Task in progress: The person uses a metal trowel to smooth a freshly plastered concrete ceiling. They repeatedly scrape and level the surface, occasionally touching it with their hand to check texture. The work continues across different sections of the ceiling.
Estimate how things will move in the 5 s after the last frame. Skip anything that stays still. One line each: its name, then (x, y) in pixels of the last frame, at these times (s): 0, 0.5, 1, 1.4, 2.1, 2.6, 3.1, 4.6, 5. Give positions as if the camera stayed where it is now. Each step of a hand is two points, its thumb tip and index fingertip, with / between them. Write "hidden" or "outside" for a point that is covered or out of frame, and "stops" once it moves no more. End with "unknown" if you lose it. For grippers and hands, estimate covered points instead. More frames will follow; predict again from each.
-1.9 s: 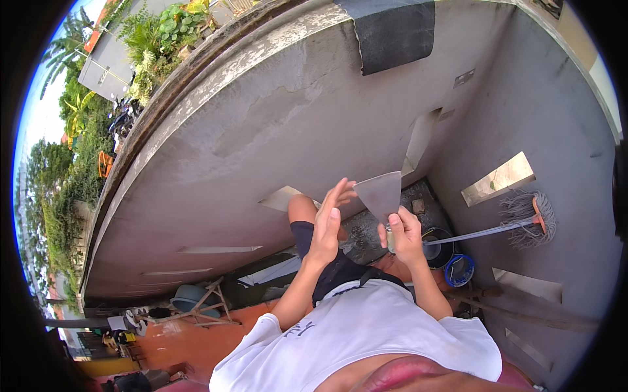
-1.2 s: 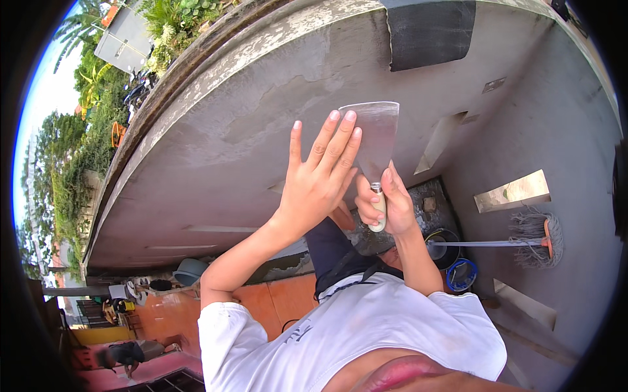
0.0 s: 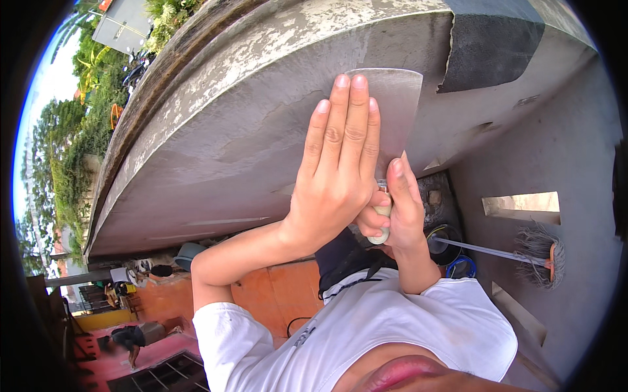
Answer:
metal trowel with cream handle: (387, 143) (396, 141) (399, 128) (406, 107) (398, 135) (400, 112) (403, 214) (309, 146) (314, 134)
left hand: (369, 148)/(363, 99) (380, 142)/(376, 85) (373, 130)/(380, 69) (378, 107)/(388, 43) (372, 132)/(382, 79) (384, 110)/(382, 42) (360, 129)/(372, 61) (320, 145)/(352, 162) (330, 136)/(358, 150)
right hand: (403, 157)/(368, 130) (412, 156)/(378, 121) (416, 143)/(377, 111) (423, 130)/(387, 95) (410, 153)/(374, 120) (416, 130)/(378, 103) (409, 230)/(408, 218) (319, 197)/(330, 150) (331, 190)/(337, 140)

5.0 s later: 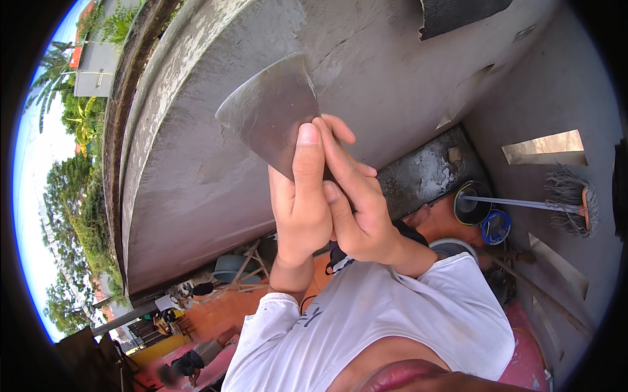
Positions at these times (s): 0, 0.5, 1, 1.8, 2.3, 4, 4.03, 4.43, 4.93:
metal trowel with cream handle: (284, 131) (273, 136) (268, 130) (276, 120) (271, 112) (375, 228) (379, 232) (423, 225) (409, 184)
left hand: (300, 129)/(341, 134) (288, 132)/(331, 142) (285, 125)/(330, 145) (294, 116)/(331, 138) (286, 108)/(326, 134) (342, 206)/(355, 188) (344, 211)/(356, 197) (387, 219)/(396, 201) (364, 182)/(392, 170)
right hand: (323, 188)/(313, 130) (317, 198)/(304, 135) (312, 201)/(303, 133) (313, 187)/(310, 120) (305, 188)/(307, 113) (389, 249)/(380, 213) (395, 253)/(386, 220) (427, 235)/(413, 231) (395, 172)/(392, 164)

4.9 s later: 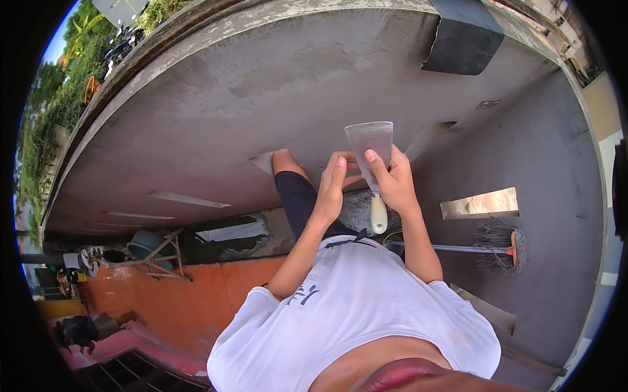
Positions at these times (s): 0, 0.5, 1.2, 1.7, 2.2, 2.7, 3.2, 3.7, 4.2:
metal trowel with cream handle: (374, 169) (374, 110) (368, 106) (379, 88) (381, 95) (377, 85) (380, 110) (379, 109) (369, 112)
left hand: (340, 156)/(360, 160) (374, 153)/(375, 157) (366, 149)/(362, 154) (368, 140)/(362, 147) (374, 142)/(367, 150) (371, 133)/(368, 145) (377, 156)/(380, 165) (384, 156)/(385, 157) (372, 155)/(368, 162)
right hand: (371, 149)/(365, 150) (380, 77)/(372, 90) (382, 71)/(372, 90) (392, 66)/(376, 78) (396, 67)/(380, 79) (390, 55)/(380, 70) (380, 85)/(376, 90) (377, 76)/(376, 91) (372, 76)/(367, 91)

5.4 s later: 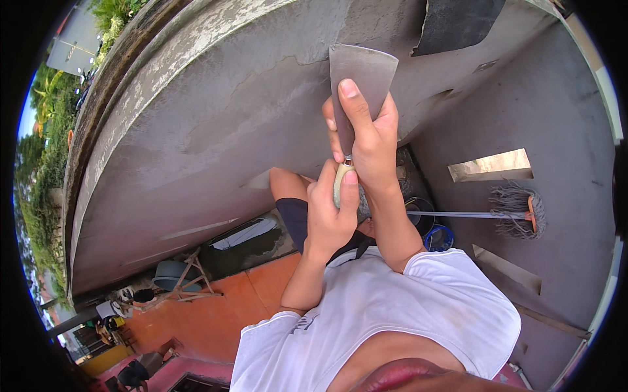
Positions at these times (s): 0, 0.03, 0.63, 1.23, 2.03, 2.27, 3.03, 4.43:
metal trowel with cream handle: (349, 116) (350, 113) (351, 111) (361, 97) (243, 221) (231, 225) (303, 202) (258, 150)
left hand: (355, 171)/(354, 171) (355, 169)/(354, 169) (356, 167)/(353, 168) (358, 162)/(359, 177) (260, 246)/(255, 230) (254, 253)/(245, 230) (301, 232)/(284, 218) (271, 211)/(251, 185)
right hand: (351, 72)/(342, 96) (354, 68)/(344, 92) (356, 61)/(343, 87) (367, 46)/(354, 73) (263, 123)/(274, 70) (276, 152)/(256, 123) (368, 141)/(352, 137) (292, 109)/(282, 147)

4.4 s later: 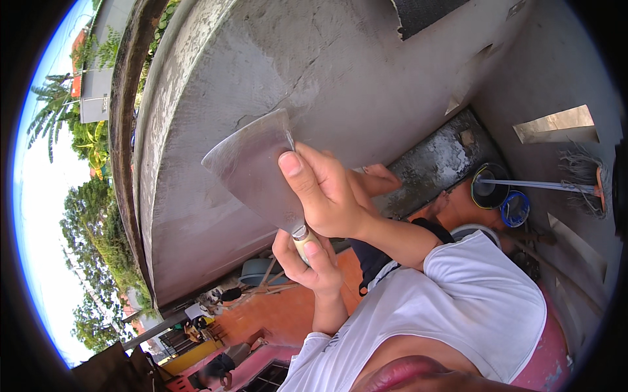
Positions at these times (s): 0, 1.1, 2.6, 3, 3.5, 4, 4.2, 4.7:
metal trowel with cream handle: (276, 192) (275, 179) (273, 182) (269, 179) (275, 167) (274, 160) (276, 173) (283, 151)
left hand: (305, 242)/(285, 216) (310, 239)/(282, 213) (303, 239)/(276, 214) (299, 241)/(274, 217) (305, 231)/(277, 207) (309, 232)/(275, 207) (310, 231)/(276, 207) (307, 227)/(275, 199)
right hand: (284, 156)/(296, 185) (294, 129)/(293, 174) (294, 130)/(291, 175) (293, 132)/(290, 176) (300, 115)/(295, 163) (303, 108)/(297, 163) (303, 113)/(296, 164) (313, 93)/(296, 152)

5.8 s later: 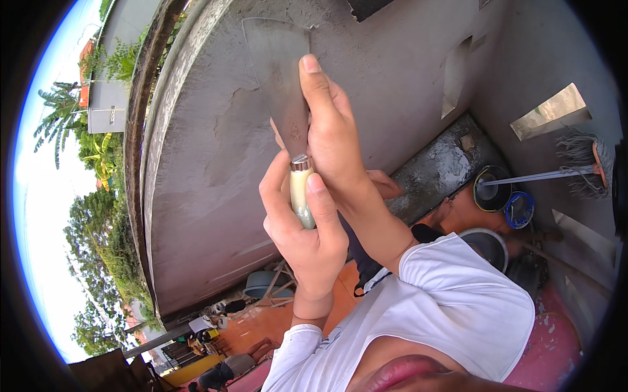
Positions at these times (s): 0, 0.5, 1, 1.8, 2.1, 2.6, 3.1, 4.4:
metal trowel with cream handle: (290, 110) (281, 116) (276, 127) (293, 102) (300, 88) (274, 151) (376, 133) (308, 145)
left hand: (314, 179)/(286, 155) (302, 182)/(278, 159) (305, 184)/(280, 162) (321, 175)/(291, 152) (330, 168)/(300, 145) (324, 197)/(297, 174) (339, 190)/(336, 170) (283, 125)/(283, 101)
right hand: (315, 54)/(291, 99) (306, 65)/(286, 111) (304, 59)/(286, 109) (318, 44)/(306, 98) (319, 39)/(304, 94) (302, 148)/(307, 162) (392, 152)/(378, 146) (331, 149)/(305, 112)

